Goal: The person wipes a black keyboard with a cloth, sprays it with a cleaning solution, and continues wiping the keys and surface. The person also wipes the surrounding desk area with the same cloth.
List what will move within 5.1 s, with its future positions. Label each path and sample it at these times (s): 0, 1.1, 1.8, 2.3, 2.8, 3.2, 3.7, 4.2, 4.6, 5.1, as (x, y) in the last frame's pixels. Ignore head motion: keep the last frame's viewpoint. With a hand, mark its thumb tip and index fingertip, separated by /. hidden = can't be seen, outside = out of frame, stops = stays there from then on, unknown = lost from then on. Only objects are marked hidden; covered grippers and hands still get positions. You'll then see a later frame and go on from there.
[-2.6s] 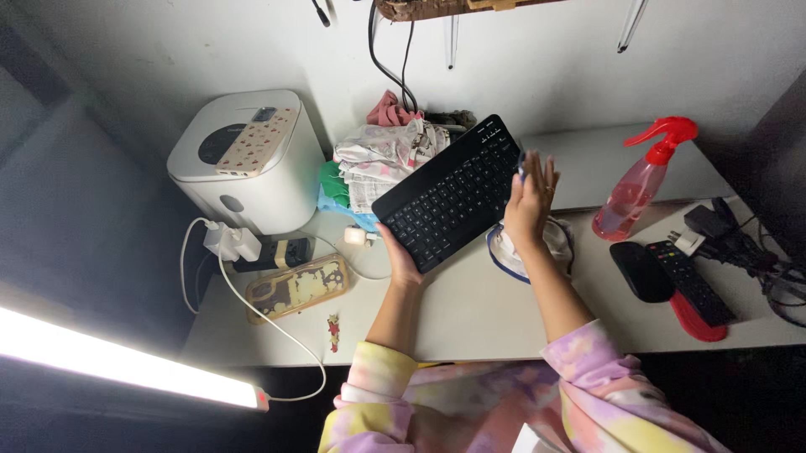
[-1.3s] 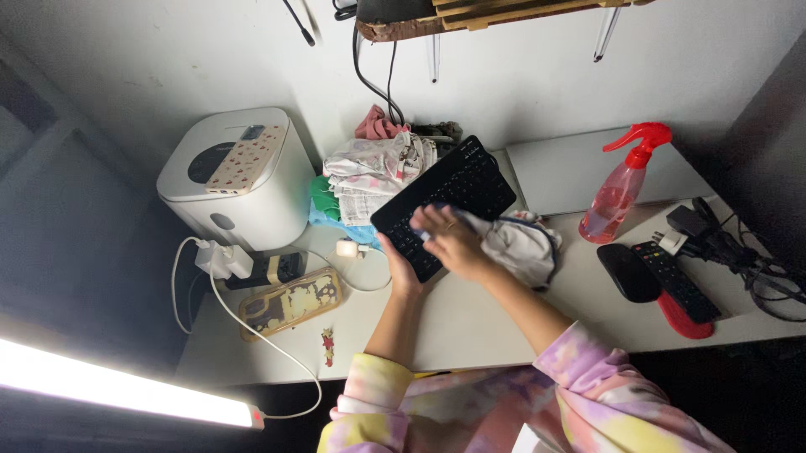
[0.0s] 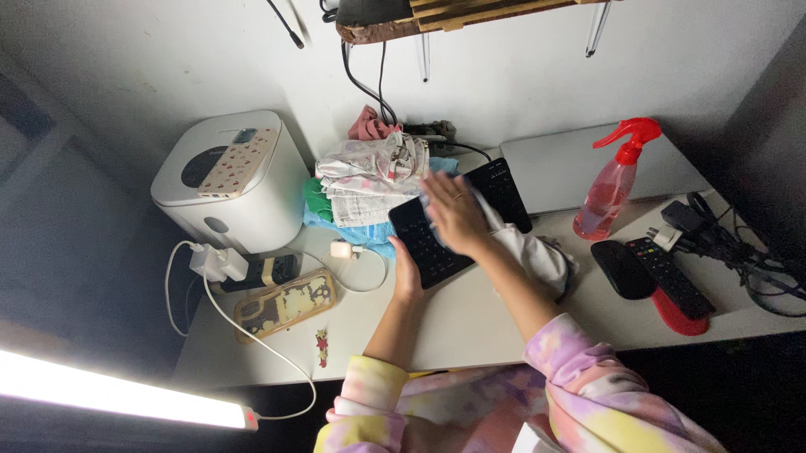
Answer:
black keyboard: (460, 223) (449, 216) (415, 200) (427, 190) (374, 209) (395, 213) (386, 223) (435, 250) (437, 251) (398, 230)
white cloth with blue trim: (529, 254) (523, 261) (517, 258) (516, 257) (503, 265) (493, 244) (506, 252) (531, 252) (532, 251) (522, 249)
left hand: (391, 238)/(407, 225) (368, 241)/(396, 221) (349, 236)/(375, 215) (373, 242)/(401, 212) (390, 234)/(384, 223) (390, 231)/(392, 219) (337, 240)/(369, 212) (375, 229)/(412, 222) (380, 229)/(416, 223) (342, 237)/(370, 213)
right hand: (430, 205)/(424, 180) (416, 221)/(418, 191) (468, 182)/(477, 157) (503, 179)/(491, 194) (449, 206)/(442, 221) (515, 179)/(493, 167) (441, 215)/(444, 184) (448, 208)/(450, 178) (451, 202)/(448, 188) (440, 222)/(426, 194)

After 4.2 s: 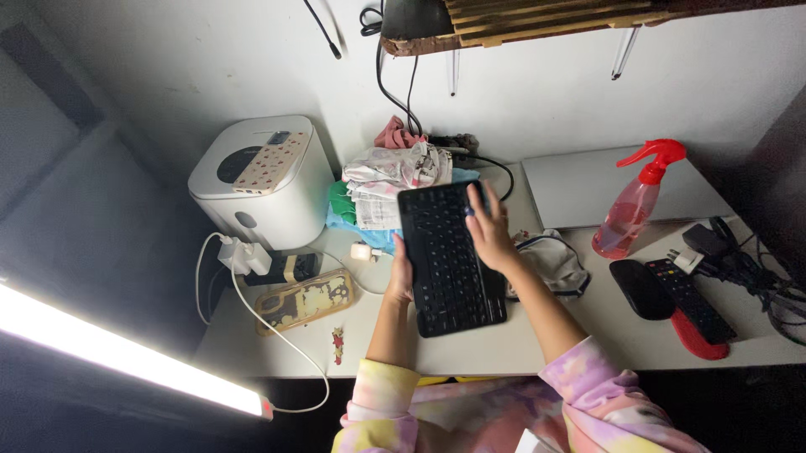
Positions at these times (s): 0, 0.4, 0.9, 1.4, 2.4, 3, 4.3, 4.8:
black keyboard: (452, 258) (454, 259) (417, 237) (385, 222) (401, 216) (436, 245) (467, 270) (456, 256)
white cloth with blue trim: (549, 264) (550, 263) (541, 261) (524, 254) (502, 259) (517, 252) (550, 258) (540, 252)
left hand: (394, 234)/(431, 229) (399, 234)/(434, 231) (362, 240)/(390, 218) (340, 249)/(365, 222) (355, 246)/(379, 219) (381, 237)/(414, 226) (415, 240)/(444, 241) (404, 235)/(426, 233)
right hand: (468, 217)/(471, 188) (471, 211)/(469, 198) (459, 231)/(447, 202) (497, 202)/(505, 205) (419, 270)/(411, 249) (433, 256)/(420, 231) (482, 193)/(485, 196) (480, 206)/(478, 197)

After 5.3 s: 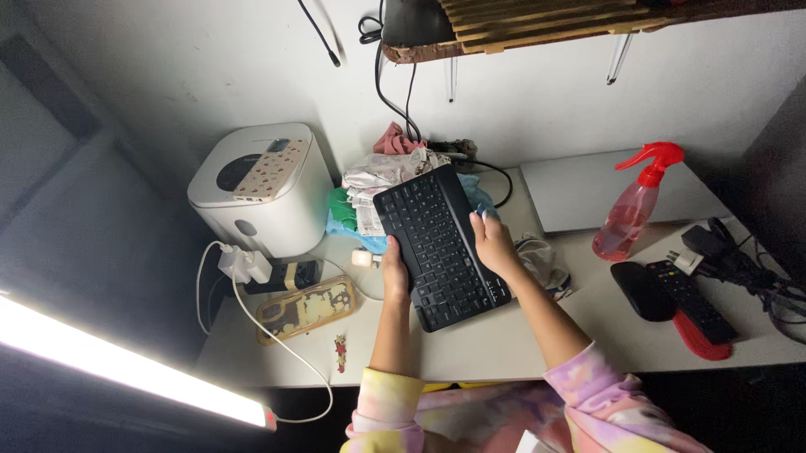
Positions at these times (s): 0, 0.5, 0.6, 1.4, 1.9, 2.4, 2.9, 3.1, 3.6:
black keyboard: (442, 248) (401, 234) (396, 232) (409, 215) (424, 219) (440, 223) (395, 220) (391, 221) (433, 223)
white cloth with blue trim: (539, 262) (527, 258) (529, 259) (505, 260) (493, 289) (502, 287) (482, 277) (482, 279) (480, 309)
left hand: (389, 237)/(408, 230) (354, 246)/(369, 230) (351, 249)/(364, 232) (414, 237)/(355, 229) (431, 245)/(376, 217) (444, 253)/(382, 219) (403, 235)/(358, 229) (397, 235)/(362, 229) (431, 249)/(391, 217)
right hand: (470, 215)/(473, 221) (448, 248)/(432, 225) (452, 236)/(445, 208) (475, 218)/(465, 210) (494, 222)/(452, 216) (469, 229)/(440, 223) (471, 231)/(434, 228) (461, 238)/(430, 233) (458, 247)/(430, 242)

